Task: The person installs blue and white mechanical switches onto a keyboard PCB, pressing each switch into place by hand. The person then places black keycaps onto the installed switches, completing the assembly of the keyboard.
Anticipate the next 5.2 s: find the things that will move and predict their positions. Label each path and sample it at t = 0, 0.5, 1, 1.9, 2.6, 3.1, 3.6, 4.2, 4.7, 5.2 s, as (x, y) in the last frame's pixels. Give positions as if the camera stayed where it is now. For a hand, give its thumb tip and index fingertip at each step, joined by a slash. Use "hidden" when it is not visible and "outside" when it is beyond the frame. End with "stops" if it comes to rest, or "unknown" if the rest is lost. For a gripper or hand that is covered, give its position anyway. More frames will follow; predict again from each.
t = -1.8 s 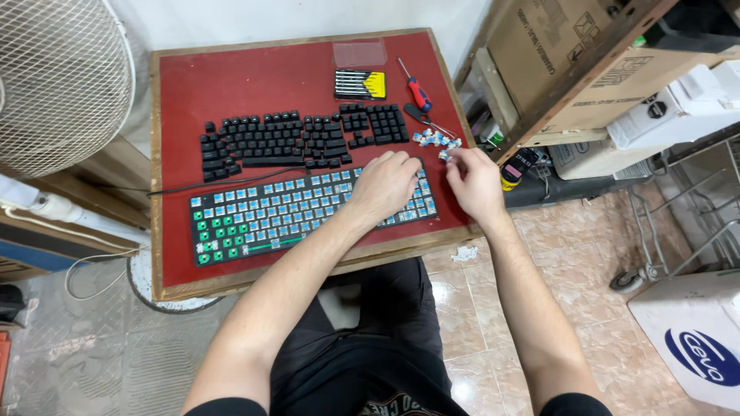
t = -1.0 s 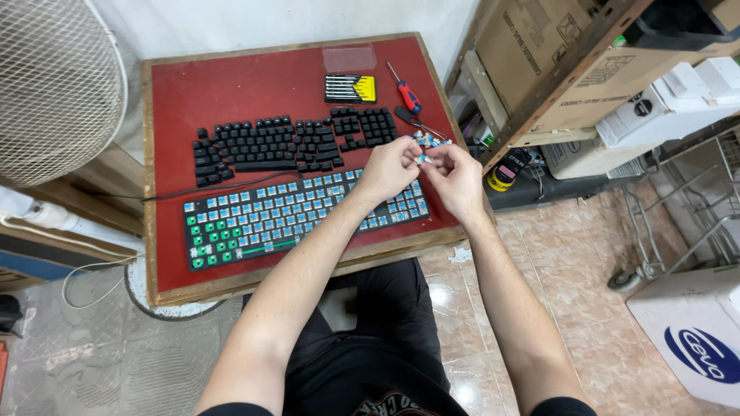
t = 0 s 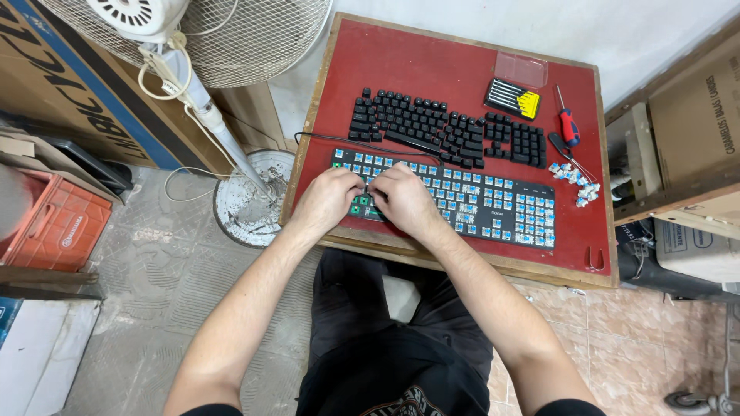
blue and white keyboard switch: hidden hidden hidden (589, 199) (481, 174) (354, 179) (355, 177) (355, 178) hidden hidden
blue and white keyboard switch: hidden hidden hidden (581, 186) (464, 167) (344, 176) (347, 176) (346, 177) hidden hidden
left hand: (358, 190)/(362, 188) (359, 192)/(359, 192) (373, 185)/(370, 183) (576, 207)/(575, 197) (461, 168)/(471, 163) (341, 176)/(347, 172) (345, 180)/(345, 177) (342, 180)/(344, 177) (340, 182)/(340, 181) (347, 178)/(343, 180)
right hand: (375, 193)/(372, 193) (376, 196)/(372, 195) (407, 193)/(392, 183) (592, 202)/(596, 192) (487, 180)/(482, 173) (360, 181)/(354, 179) (360, 181)/(355, 179) (362, 183)/(357, 179) (361, 184)/(352, 173) (375, 186)/(367, 181)

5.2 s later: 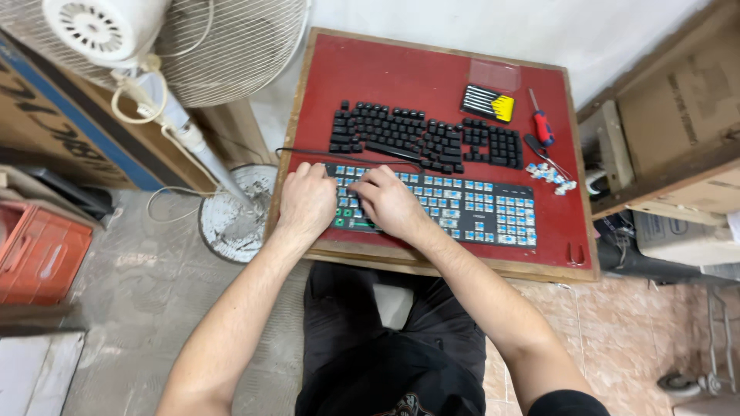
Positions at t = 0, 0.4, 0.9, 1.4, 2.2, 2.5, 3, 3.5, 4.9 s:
blue and white keyboard switch: hidden hidden (573, 184) (515, 183) (327, 186) (326, 182) (326, 186) (326, 183) hidden
blue and white keyboard switch: hidden hidden hidden (502, 176) (314, 180) (316, 177) (319, 186) (315, 187) hidden
left hand: (333, 189)/(329, 191) (483, 192)/(482, 186) (558, 195)/(557, 184) (498, 181)/(506, 171) (314, 178)/(316, 173) (318, 178)/(319, 175) (321, 187)/(331, 176) (314, 189)/(316, 186) (540, 182)/(538, 176)
right hand: (361, 195)/(353, 190) (507, 190)/(502, 181) (568, 189)/(575, 170) (516, 191)/(519, 176) (327, 188)/(323, 182) (331, 186)/(328, 180) (329, 187)/(328, 182) (331, 187)/(331, 183) (565, 192)/(572, 183)

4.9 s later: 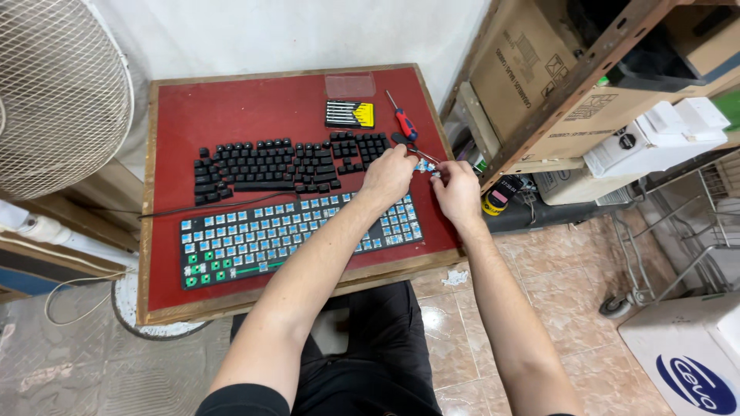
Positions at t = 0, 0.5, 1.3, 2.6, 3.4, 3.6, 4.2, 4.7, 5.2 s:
blue and white keyboard switch: (436, 176) (408, 177) (257, 265) (260, 265) hidden hidden hidden hidden hidden
blue and white keyboard switch: (416, 163) (388, 171) (204, 259) (251, 264) (210, 267) (211, 266) hidden hidden hidden
left hand: (412, 175)/(409, 170) (386, 179)/(393, 167) (200, 260)/(203, 254) (254, 271)/(253, 254) (208, 269)/(209, 266) (211, 267)/(210, 266) (220, 251)/(214, 252) (395, 180)/(390, 172) (401, 178)/(398, 170)
right hand: (436, 178)/(439, 168) (411, 183)/(408, 169) (261, 263)/(256, 260) (259, 265)/(262, 261) (262, 264)/(262, 267) (262, 264)/(262, 267) (298, 239)/(293, 237) (418, 182)/(418, 166) (416, 180)/(418, 176)

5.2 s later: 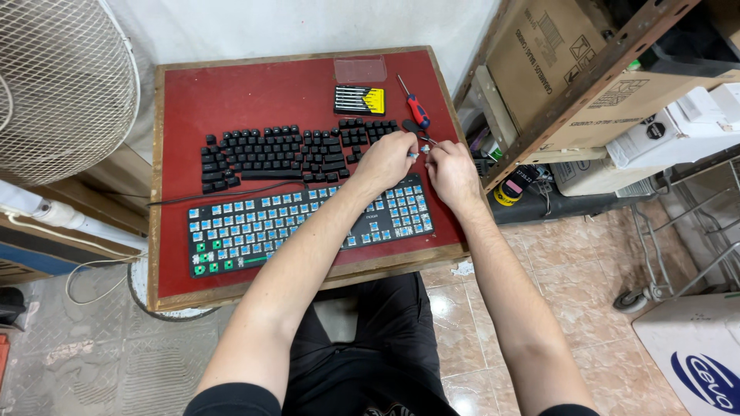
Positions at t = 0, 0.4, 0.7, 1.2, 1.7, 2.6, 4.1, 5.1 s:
blue and white keyboard switch: (413, 155) (318, 183) (220, 217) (198, 244) hidden hidden hidden hidden
blue and white keyboard switch: (427, 149) (378, 161) (273, 213) (234, 229) (231, 233) (233, 230) hidden hidden
left hand: (415, 164)/(412, 156) (313, 190)/(317, 180) (217, 221)/(219, 212) (199, 247)/(199, 246) (205, 248)/(201, 249) (226, 244)/(232, 232) (218, 239)/(209, 238) (427, 154)/(421, 147)
right hand: (430, 166)/(432, 162) (382, 162)/(376, 157) (280, 213)/(268, 206) (237, 232)/(228, 224) (232, 238)/(226, 226) (237, 231)/(231, 225) (244, 221)/(241, 217) (431, 172)/(432, 161)

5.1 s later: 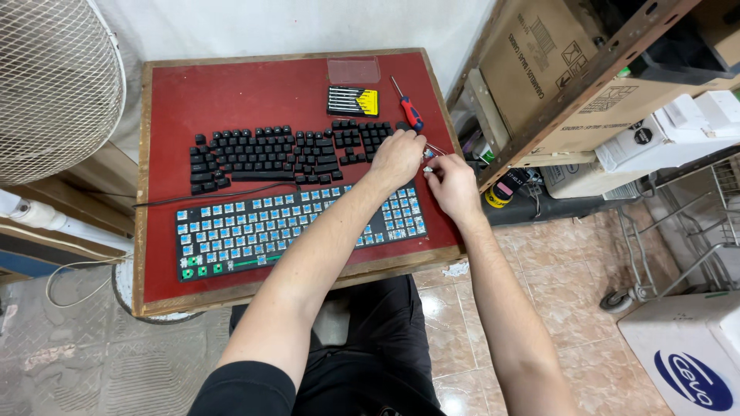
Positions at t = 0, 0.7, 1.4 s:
blue and white keyboard switch: (428, 170) (284, 231) (246, 248)
blue and white keyboard switch: hidden (259, 219) (189, 266)
left hand: (425, 158)/(419, 150) (256, 222)/(260, 212) (189, 267)/(190, 266)
right hand: (430, 175)/(430, 165) (289, 235)/(278, 226) (250, 250)/(242, 244)

